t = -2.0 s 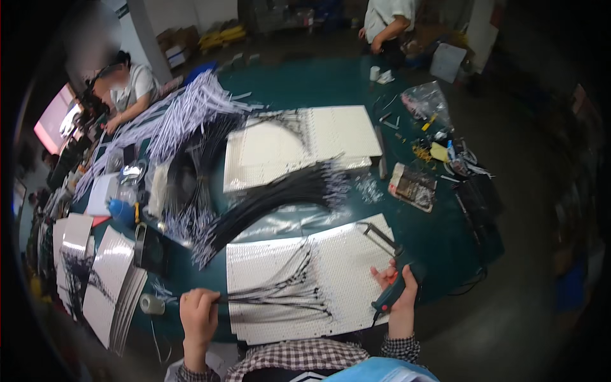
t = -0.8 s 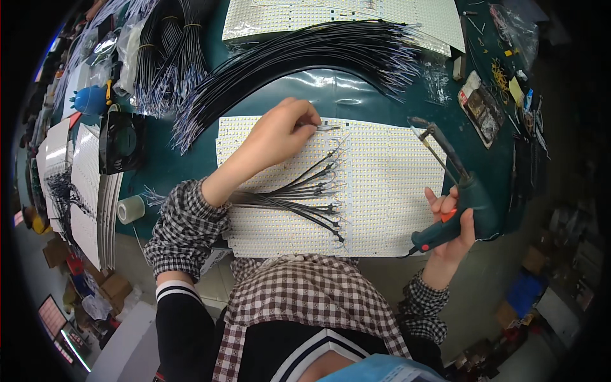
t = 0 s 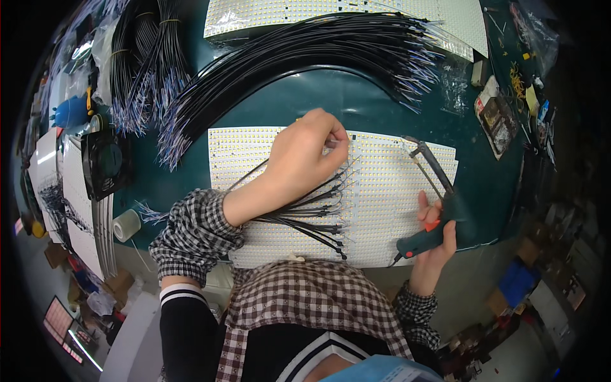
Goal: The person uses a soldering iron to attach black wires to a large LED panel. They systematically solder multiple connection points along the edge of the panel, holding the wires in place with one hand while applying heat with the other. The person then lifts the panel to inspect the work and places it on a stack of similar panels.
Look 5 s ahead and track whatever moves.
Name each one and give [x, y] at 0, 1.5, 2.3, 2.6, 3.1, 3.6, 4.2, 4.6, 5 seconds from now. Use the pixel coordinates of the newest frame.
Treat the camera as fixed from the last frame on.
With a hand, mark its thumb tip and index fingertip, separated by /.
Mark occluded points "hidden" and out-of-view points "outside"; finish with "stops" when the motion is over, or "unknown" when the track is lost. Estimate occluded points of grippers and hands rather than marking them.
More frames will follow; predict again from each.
green soldering gun: [449, 199] [422, 205] [425, 205] [431, 205] [443, 205] [447, 215] [440, 213] [434, 214] [424, 217]
black wire: hidden hidden hidden hidden [331, 169] [322, 155] [325, 151] [328, 154] [329, 156]
right hand: [454, 222]/[438, 197] [405, 231]/[407, 227] [407, 232]/[408, 229] [413, 232]/[413, 228] [431, 232]/[430, 207] [437, 241]/[434, 215] [429, 240]/[429, 212] [420, 240]/[421, 219] [408, 243]/[408, 235]

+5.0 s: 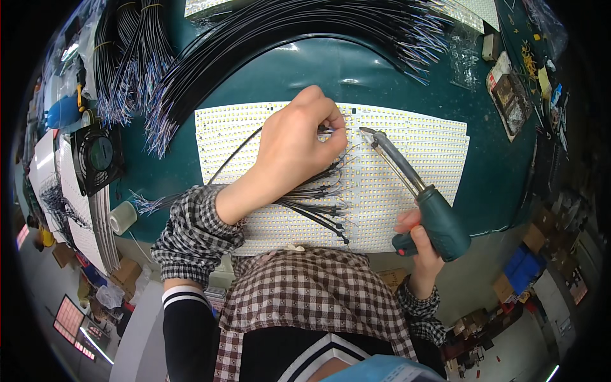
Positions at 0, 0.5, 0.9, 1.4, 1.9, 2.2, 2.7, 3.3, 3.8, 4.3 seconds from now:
green soldering gun: [430, 198] [423, 196] [421, 196] [432, 197] [445, 200] [446, 204] [440, 204] [425, 208] stops
black wire: [323, 130] [323, 130] [323, 130] [323, 131] [264, 163] stops
black wire: hidden hidden hidden hidden [315, 167] [316, 148] [323, 148] stops
left hand: [335, 131]/[332, 126] [335, 131]/[332, 126] [334, 132]/[331, 127] [335, 130]/[330, 126] [336, 161]/[333, 147] [336, 146]/[333, 139] stops
right hand: [411, 225]/[411, 217] [404, 223]/[404, 222] [403, 223]/[403, 221] [417, 226]/[418, 204] [433, 229]/[430, 199] [434, 233]/[431, 203] [426, 233]/[426, 203] [408, 234]/[408, 224] [401, 232]/[400, 231] [402, 234]/[402, 233]

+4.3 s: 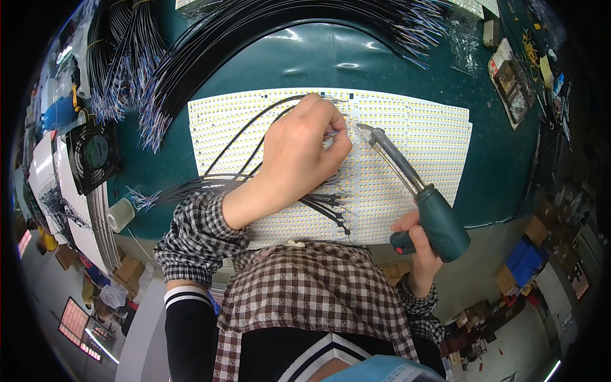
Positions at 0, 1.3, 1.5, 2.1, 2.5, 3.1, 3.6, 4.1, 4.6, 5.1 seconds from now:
green soldering gun: [428, 197] [438, 204] [433, 206] [417, 206] [415, 205] [420, 208] [435, 209] [437, 213] stops
black wire: [327, 137] [252, 156] stops
left hand: [336, 131]/[334, 126] [333, 146]/[330, 143] [333, 144]/[329, 140] [333, 144]/[329, 141] [332, 143]/[329, 140] [331, 145]/[329, 142] [316, 180]/[338, 154] [315, 178]/[338, 155] [321, 175]/[321, 165] [326, 162]/[322, 160]
right hand: [406, 224]/[406, 223] [424, 232]/[423, 207] [415, 234]/[415, 214] [398, 233]/[400, 232] [395, 232]/[398, 231] [399, 233]/[401, 232] [419, 236]/[418, 214] [420, 241]/[421, 210] stops

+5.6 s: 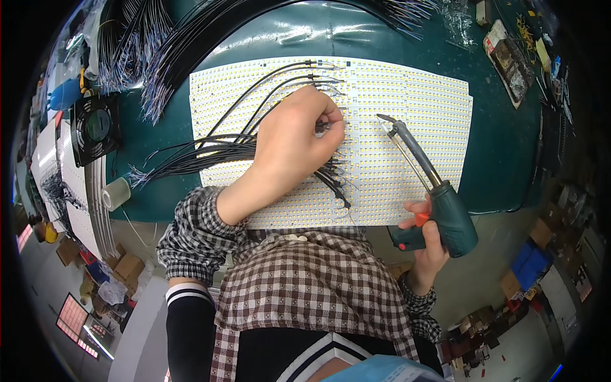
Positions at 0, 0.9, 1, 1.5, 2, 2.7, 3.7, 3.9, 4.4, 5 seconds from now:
green soldering gun: [443, 194] [425, 195] [425, 195] [423, 193] [421, 192] [427, 194] [440, 202] [439, 203] [435, 206] [428, 207]
right hand: [431, 221]/[430, 190] [405, 223]/[406, 217] [403, 221]/[404, 218] [403, 220]/[404, 215] [400, 219]/[402, 216] [406, 220]/[404, 218] [424, 230]/[425, 200] [423, 232]/[426, 199] [416, 233]/[418, 207] [409, 234]/[409, 213]

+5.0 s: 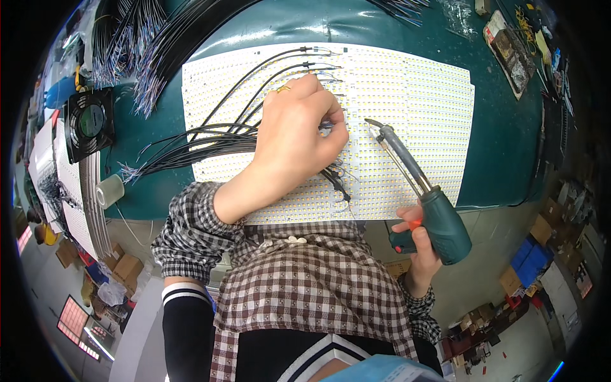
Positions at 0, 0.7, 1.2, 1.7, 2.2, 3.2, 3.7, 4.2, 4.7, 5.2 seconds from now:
green soldering gun: [434, 200] [422, 197] [422, 197] [431, 200] [438, 200] [423, 208] [416, 206] [414, 205] [420, 208] [431, 205]
black wire: [248, 135] [249, 135] [249, 134] hidden hidden hidden hidden hidden hidden [262, 132]
black wire: hidden hidden hidden hidden [233, 149] [244, 145] [244, 144] [244, 145] [244, 145] [251, 150]
left hand: [335, 121]/[330, 118] [335, 127]/[331, 123] [334, 124]/[330, 121] [325, 130]/[321, 126] [319, 143]/[321, 140] [330, 136]/[327, 133] [328, 136]/[327, 132] [327, 138]/[326, 132] [327, 137]/[325, 132] [313, 180]/[309, 172]
right hand: [414, 228]/[415, 207] [399, 226]/[402, 219] [398, 226]/[402, 220] [412, 226]/[408, 213] [421, 228]/[423, 198] [400, 236]/[403, 222] [393, 233]/[396, 227] [391, 234]/[395, 225] [397, 234]/[398, 228] [414, 233]/[414, 206]

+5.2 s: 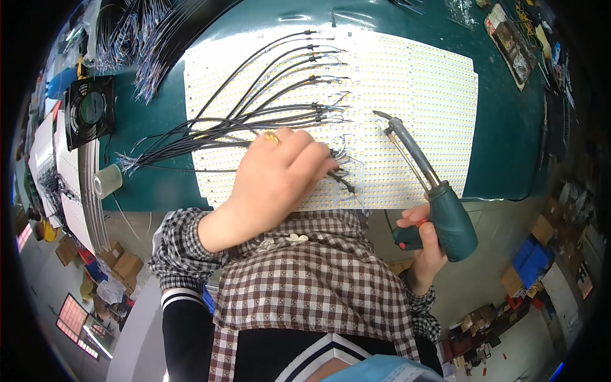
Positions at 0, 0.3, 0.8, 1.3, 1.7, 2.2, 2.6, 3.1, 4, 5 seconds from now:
green soldering gun: [442, 194] [444, 197] [447, 200] [447, 200] [445, 200] [446, 203] [443, 205] [438, 210] [434, 210] [420, 208]
black wire: [239, 140] [254, 143] [246, 143] [235, 141] [238, 141] [241, 140] [245, 140] [245, 140] [246, 140] hidden
left hand: [321, 165]/[318, 156] [321, 177]/[321, 171] [329, 147]/[328, 143] [330, 137]/[329, 128] [327, 138]/[328, 134] [335, 139]/[329, 131] [337, 137]/[334, 131] stops
right hand: [426, 223]/[424, 195] [428, 225]/[428, 195] [431, 228]/[432, 196] [430, 228]/[431, 196] [428, 230]/[429, 196] [429, 232]/[429, 198] [427, 232]/[430, 199] [419, 237]/[421, 211] [414, 238]/[417, 212] [402, 234]/[397, 225]

